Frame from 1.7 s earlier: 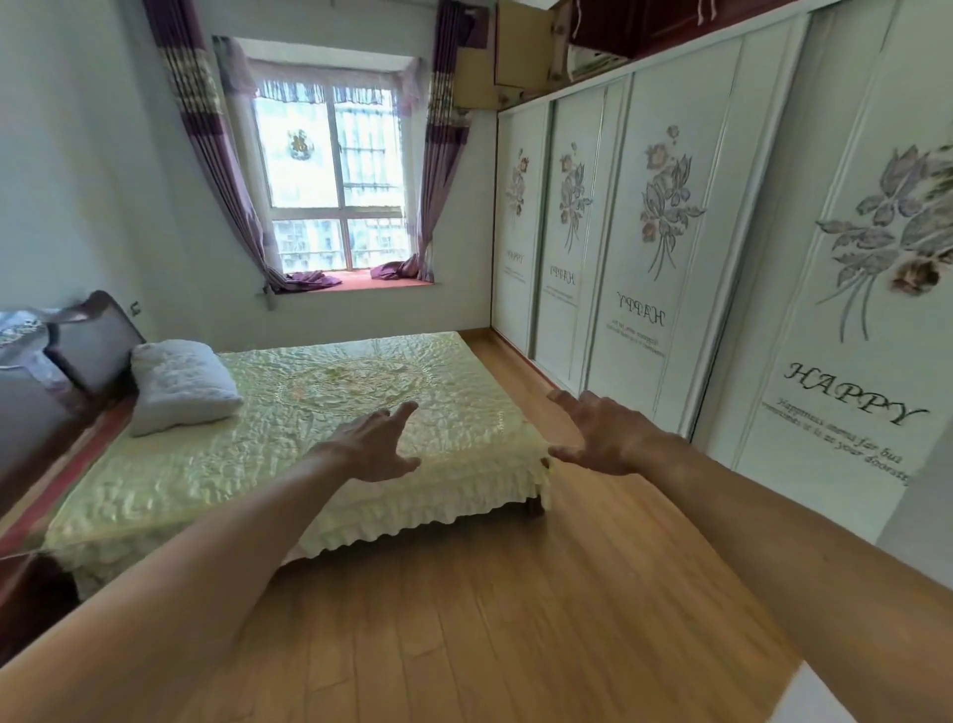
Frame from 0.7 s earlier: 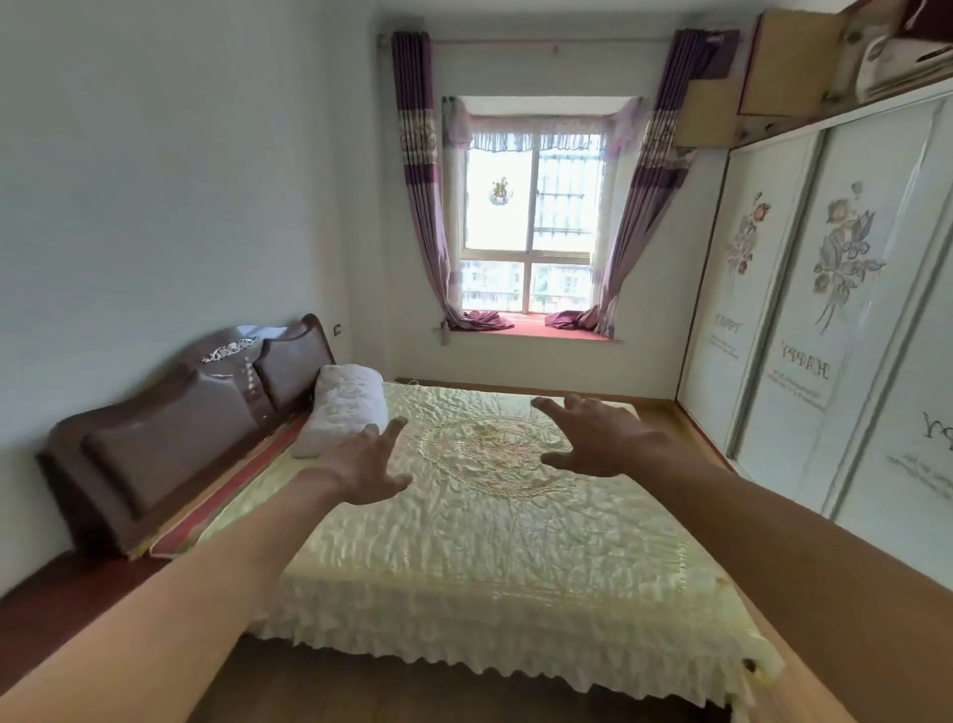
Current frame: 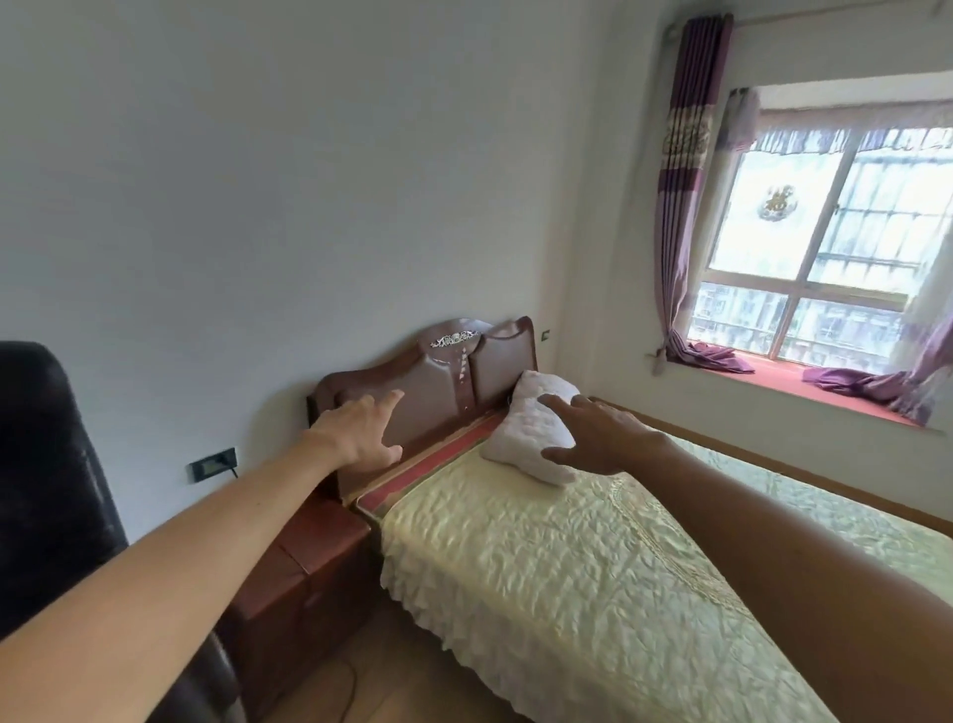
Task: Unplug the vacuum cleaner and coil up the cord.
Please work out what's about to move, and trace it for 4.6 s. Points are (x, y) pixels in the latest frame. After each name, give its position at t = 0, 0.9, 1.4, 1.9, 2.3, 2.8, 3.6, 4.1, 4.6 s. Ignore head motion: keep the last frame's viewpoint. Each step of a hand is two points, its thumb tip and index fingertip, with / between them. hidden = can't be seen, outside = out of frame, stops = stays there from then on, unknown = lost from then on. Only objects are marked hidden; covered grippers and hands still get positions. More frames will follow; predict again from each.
black power cord with plug: (234, 473) (234, 473) (234, 473) (234, 473) (234, 473) (234, 473) (241, 479) (246, 485) (263, 502)
left hand: (405, 448)/(398, 386) (340, 375)/(331, 343) (295, 382)/(274, 355) (239, 402)/(216, 381) (221, 423)/(200, 405) (239, 473)/(215, 467) (261, 509)/(256, 506) (263, 507)/(256, 501) (284, 523)/(277, 511)
right hand: (540, 452)/(539, 392) (416, 363)/(411, 337) (373, 367)/(364, 347) (305, 375)/(296, 358) (280, 388)/(273, 374) (249, 440)/(242, 432) (224, 463)/(229, 460) (225, 464)/(230, 464) (236, 488)/(241, 489)

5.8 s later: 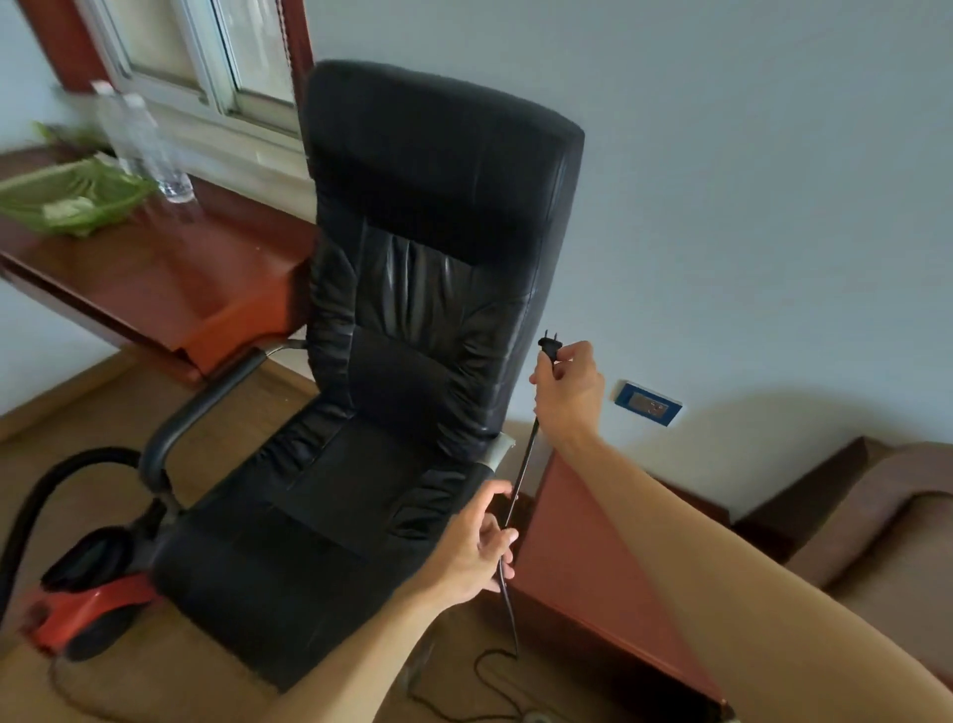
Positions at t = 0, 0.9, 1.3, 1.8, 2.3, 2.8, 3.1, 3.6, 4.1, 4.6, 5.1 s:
black power cord with plug: (532, 440) (257, 408) (102, 469) outside outside outside outside outside outside outside outside
left hand: (515, 531)/(523, 494) (257, 524)/(246, 481) (117, 607)/(97, 553) outside outside outside outside outside outside outside outside
right hand: (546, 352)/(555, 356) (197, 302)/(211, 305) outside/(10, 362) outside outside outside outside outside outside outside outside

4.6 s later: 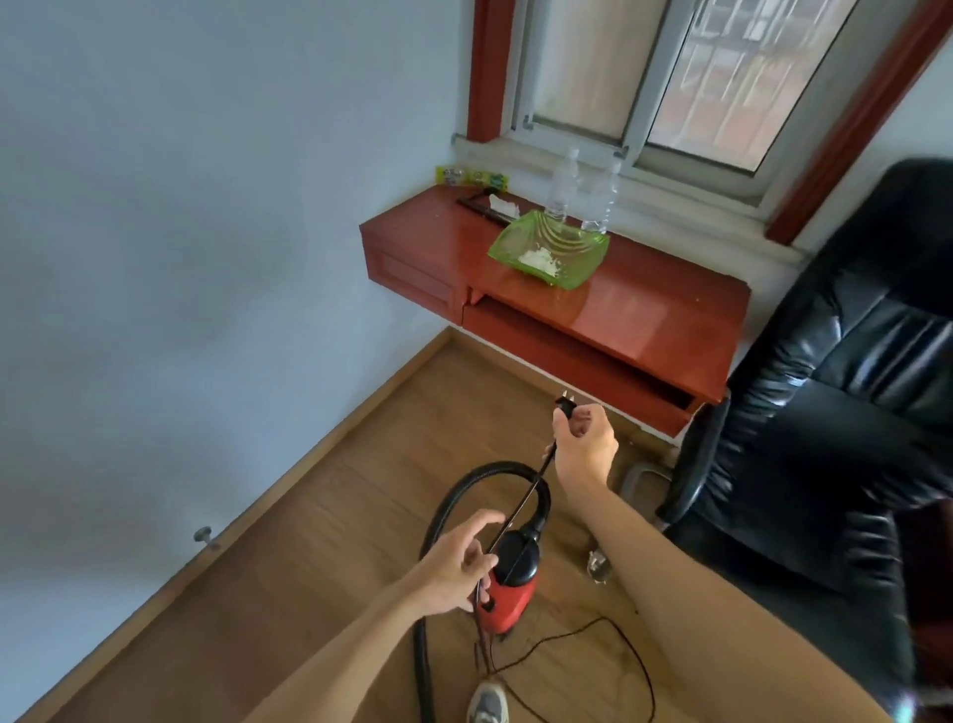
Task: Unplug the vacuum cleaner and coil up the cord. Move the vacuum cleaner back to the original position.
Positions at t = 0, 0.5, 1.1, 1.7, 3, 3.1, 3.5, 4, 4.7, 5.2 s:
red vacuum cleaner with black hose: (509, 581) (509, 581) (509, 581) (509, 581) (509, 581) (509, 581) (509, 581) (509, 581) (517, 579) (556, 591)
black power cord with plug: (538, 477) (574, 475) (553, 519) (513, 544) (528, 534) (533, 536) (532, 535) (529, 574) (525, 586) (560, 599)
left hand: (497, 557)/(511, 517) (530, 534)/(542, 508) (515, 564)/(529, 547) (477, 579)/(494, 562) (448, 553)/(447, 545) (437, 540)/(435, 532) (449, 520)/(446, 506) (451, 518)/(451, 509) (480, 511)/(476, 506) (520, 497)/(520, 478)
right hand: (560, 411)/(567, 418) (593, 432)/(601, 436) (574, 480)/(579, 485) (540, 512)/(543, 517) (529, 530)/(535, 531) (533, 531)/(539, 534) (518, 538)/(537, 535) (518, 535)/(534, 530) (547, 532)/(554, 539) (592, 539)/(600, 546)

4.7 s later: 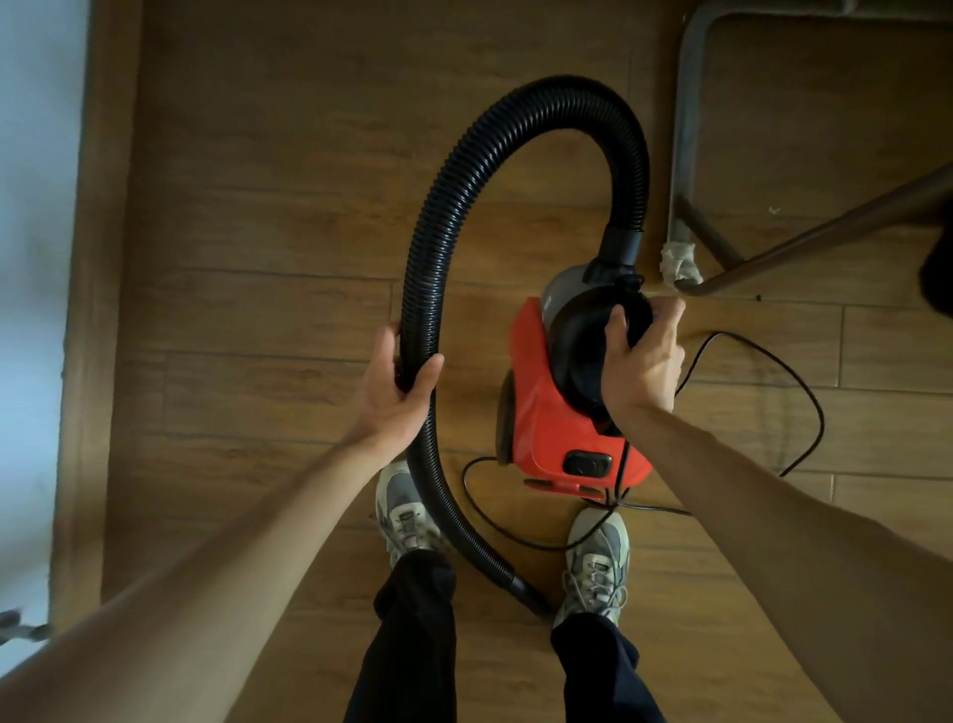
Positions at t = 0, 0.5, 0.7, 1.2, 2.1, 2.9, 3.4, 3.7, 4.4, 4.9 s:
red vacuum cleaner with black hose: (572, 394) (699, 419) (748, 463) outside hidden hidden hidden hidden hidden hidden
black power cord with plug: (624, 455) (815, 551) (927, 673) outside hidden hidden hidden hidden hidden hidden
left hand: (441, 352)/(425, 345) (543, 297)/(508, 228) (606, 295)/(548, 202) (930, 546)/(852, 362) unknown
right hand: (625, 308)/(643, 310) (857, 310)/(878, 315) outside outside unknown

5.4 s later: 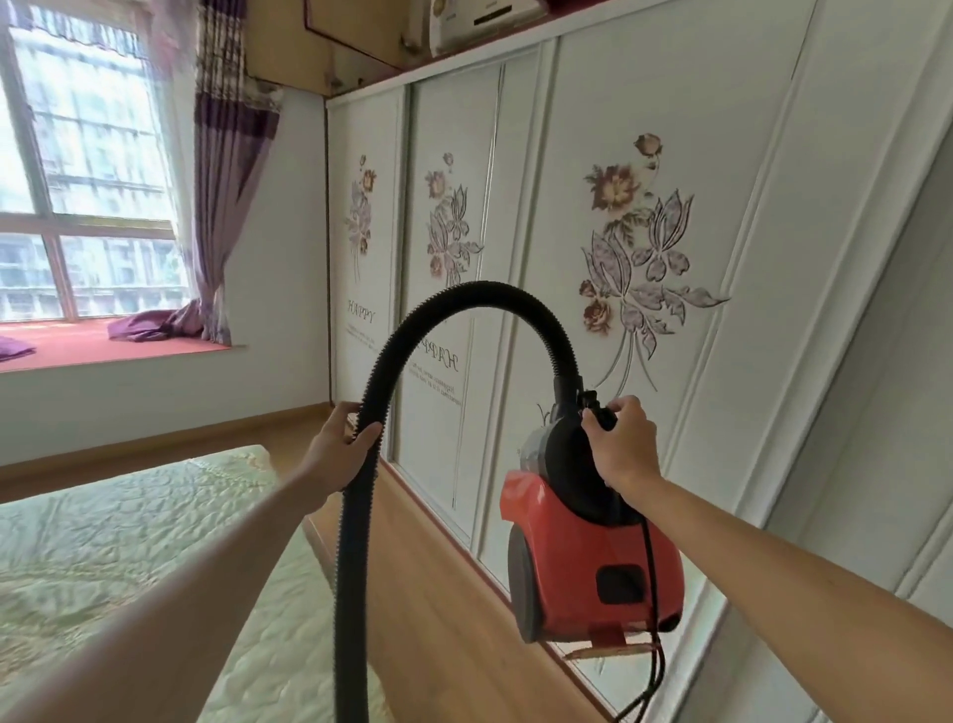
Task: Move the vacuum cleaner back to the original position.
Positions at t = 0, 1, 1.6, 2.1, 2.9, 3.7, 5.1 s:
red vacuum cleaner with black hose: (591, 544) (517, 405) (445, 358) (418, 337) (374, 321) (339, 309) (310, 339)
black power cord with plug: (651, 566) (547, 406) (464, 358) (433, 337) (386, 323) (351, 312) (322, 343)
left hand: (377, 424)/(368, 413) (388, 359)/(375, 349) (350, 323)/(339, 317) (337, 308)/(328, 303) (302, 302)/(295, 300) (281, 293)/(274, 290) (277, 336)/(270, 334)
right hand: (586, 409)/(604, 410) (504, 337)/(513, 339) (434, 309)/(442, 311) (408, 295)/(414, 298) (363, 290)/(368, 293) (334, 285)/(338, 287) (312, 332)/(316, 332)

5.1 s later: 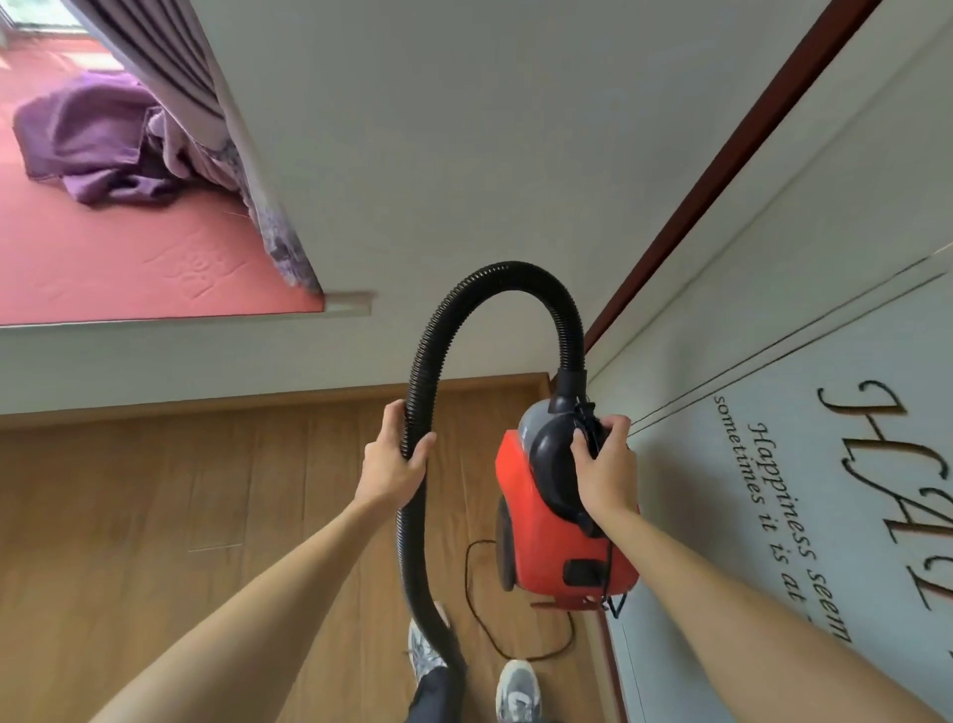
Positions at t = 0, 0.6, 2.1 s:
red vacuum cleaner with black hose: (561, 511) (547, 466) (523, 447)
black power cord with plug: (609, 574) (578, 505) (538, 465)
left hand: (432, 433)/(410, 401) (453, 437)/(435, 417) (439, 439)/(429, 425)
right hand: (582, 430)/(596, 425) (555, 420)/(566, 417) (525, 415)/(534, 412)

